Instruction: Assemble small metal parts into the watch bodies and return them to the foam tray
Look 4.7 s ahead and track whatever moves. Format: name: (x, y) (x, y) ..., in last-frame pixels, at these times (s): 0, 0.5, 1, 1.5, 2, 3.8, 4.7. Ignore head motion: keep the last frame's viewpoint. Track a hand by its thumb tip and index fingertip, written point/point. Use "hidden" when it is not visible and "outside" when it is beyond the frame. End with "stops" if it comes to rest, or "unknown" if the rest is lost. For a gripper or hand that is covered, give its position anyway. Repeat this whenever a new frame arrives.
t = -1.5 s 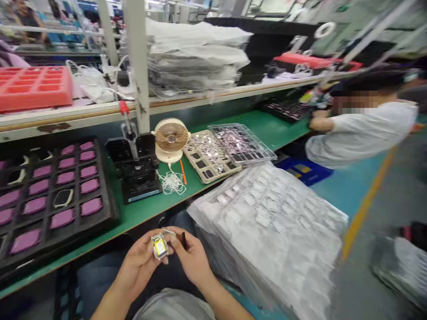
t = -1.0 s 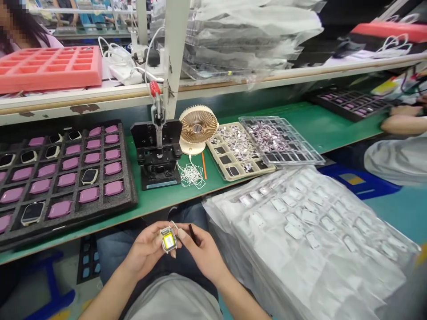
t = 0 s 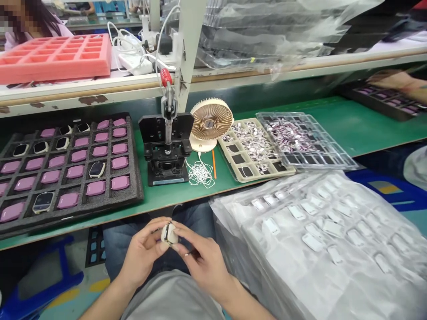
smartwatch body with yellow battery: (167, 235) (167, 236) (166, 229) (168, 232) (169, 222) hidden hidden
black tweezers: hidden hidden hidden hidden hidden (246, 247) outside
plastic tray of white watch covers: (327, 240) (327, 240) (327, 240) (327, 240) (327, 240) (327, 240) outside
white watch back cover: (172, 234) (171, 235) (167, 228) (169, 230) (169, 221) hidden hidden
left hand: (166, 244)/(165, 224) (168, 245)/(165, 225) (166, 235)/(166, 219) (164, 229)/(163, 222) (163, 221)/(173, 216) (210, 218)/(220, 215) (319, 236)/(304, 235)
right hand: (179, 248)/(173, 231) (178, 248)/(170, 232) (180, 243)/(166, 230) (172, 238)/(175, 245) (179, 203)/(182, 224) (240, 233)/(224, 222) outside

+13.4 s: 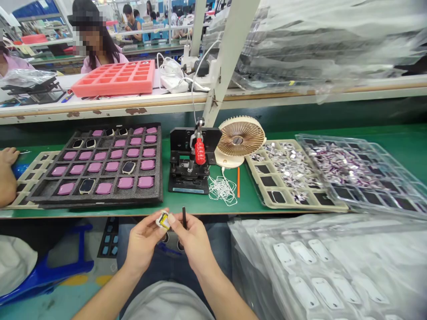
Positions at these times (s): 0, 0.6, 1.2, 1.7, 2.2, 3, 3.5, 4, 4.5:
smartwatch body with yellow battery: (163, 221) (164, 221) (174, 231) (173, 233) (174, 234) (177, 233) (180, 233) (177, 239) (184, 244)
black tweezers: (184, 219) hidden hidden (207, 264) (208, 265) (209, 271) (237, 195) (253, 210) (319, 189)
left hand: (165, 227)/(160, 213) (165, 219)/(165, 208) (179, 227)/(179, 221) (180, 231)/(180, 222) (179, 233)/(179, 222) (181, 233)/(183, 221) (182, 229)/(185, 223) (181, 235)/(185, 231) (188, 244)/(191, 233)
right hand: (169, 215)/(169, 223) (204, 215)/(194, 224) (201, 225)/(198, 217) (186, 246)/(179, 236) (187, 247)/(179, 240) (189, 249)/(184, 243) (231, 186)/(230, 183) (236, 195)/(234, 195) (308, 192)/(314, 199)

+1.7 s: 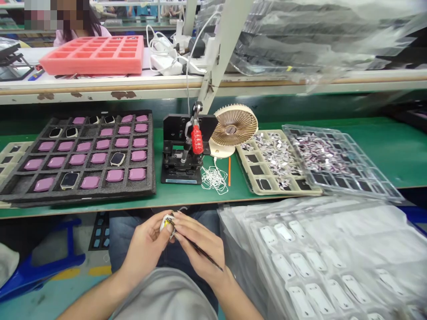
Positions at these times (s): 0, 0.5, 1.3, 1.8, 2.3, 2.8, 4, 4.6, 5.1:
smartwatch body with yellow battery: (168, 225) (169, 226) (172, 225) (175, 223) (172, 230) (178, 233) (185, 228) (182, 221) (187, 235)
black tweezers: (204, 253) (204, 254) (205, 259) (231, 184) (245, 198) (305, 175) (310, 172) (193, 252) (199, 251)
left hand: (175, 222)/(175, 213) (174, 224)/(174, 213) (176, 224)/(177, 212) (176, 220)/(179, 213) (176, 226)/(179, 221) (183, 233)/(185, 222) (181, 224)/(184, 216) (179, 224)/(175, 210) (185, 236)/(183, 221)
right hand: (181, 237)/(175, 229) (182, 238)/(175, 232) (184, 239)/(179, 234) (225, 175)/(223, 172) (230, 184)/(227, 184) (295, 179)/(299, 184) (299, 175)/(300, 176) (190, 237)/(185, 232) (187, 248)/(190, 225)

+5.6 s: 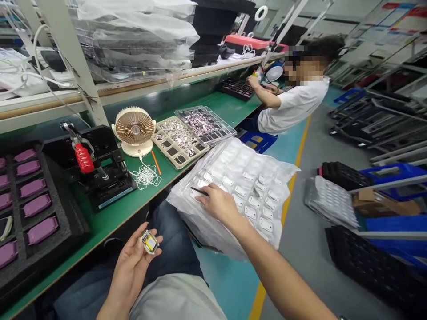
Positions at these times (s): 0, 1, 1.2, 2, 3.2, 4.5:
smartwatch body with yellow battery: (150, 242) (148, 261) (149, 263) (136, 252) (131, 250) (113, 227)
black tweezers: (199, 191) hidden hidden (162, 269) (142, 264) (93, 143)
red-handled press lever: (83, 158) (83, 158) (83, 158) (83, 158) (83, 158) (61, 108)
white watch back cover: (184, 207) (158, 243) (157, 244) (137, 248) (128, 247) (108, 228)
left hand: (142, 236)/(146, 225) (144, 255)/(148, 244) (145, 255)/(151, 243) (135, 260)/(131, 240) (126, 249)/(125, 240) (111, 231)/(109, 226)
right hand: (199, 195)/(200, 192) (158, 267)/(159, 238) (159, 265)/(158, 241) (144, 261)/(139, 252) (139, 257)/(142, 260) (81, 137)/(56, 120)

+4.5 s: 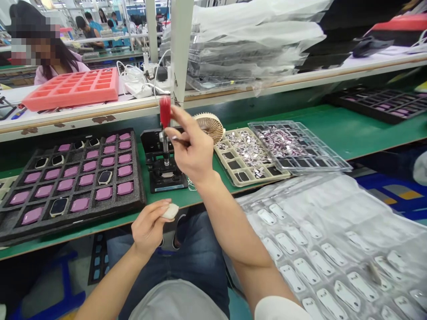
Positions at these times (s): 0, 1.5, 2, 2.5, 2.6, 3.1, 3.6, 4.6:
smartwatch body with yellow battery: hidden (96, 181) (73, 157) stops
smartwatch body with yellow battery: (104, 177) (104, 177) (104, 177) (104, 177) (104, 177) (104, 177) (106, 177) (120, 208)
black tweezers: (181, 140) (99, 185) (104, 153) (112, 108) (155, 76) hidden hidden (189, 206)
red-handled press lever: (165, 110) (163, 103) (163, 103) (162, 104) (162, 104) (175, 135) (168, 149) (168, 149)
white watch back cover: hidden (96, 179) (72, 156) (75, 159) stops
left hand: (166, 214)/(169, 209) (174, 180)/(172, 172) unknown
right hand: (175, 134)/(166, 119) (94, 187)/(93, 177) (69, 163)/(75, 156) (99, 110)/(108, 108) (144, 83)/(154, 85) (160, 146)/(156, 133) unknown

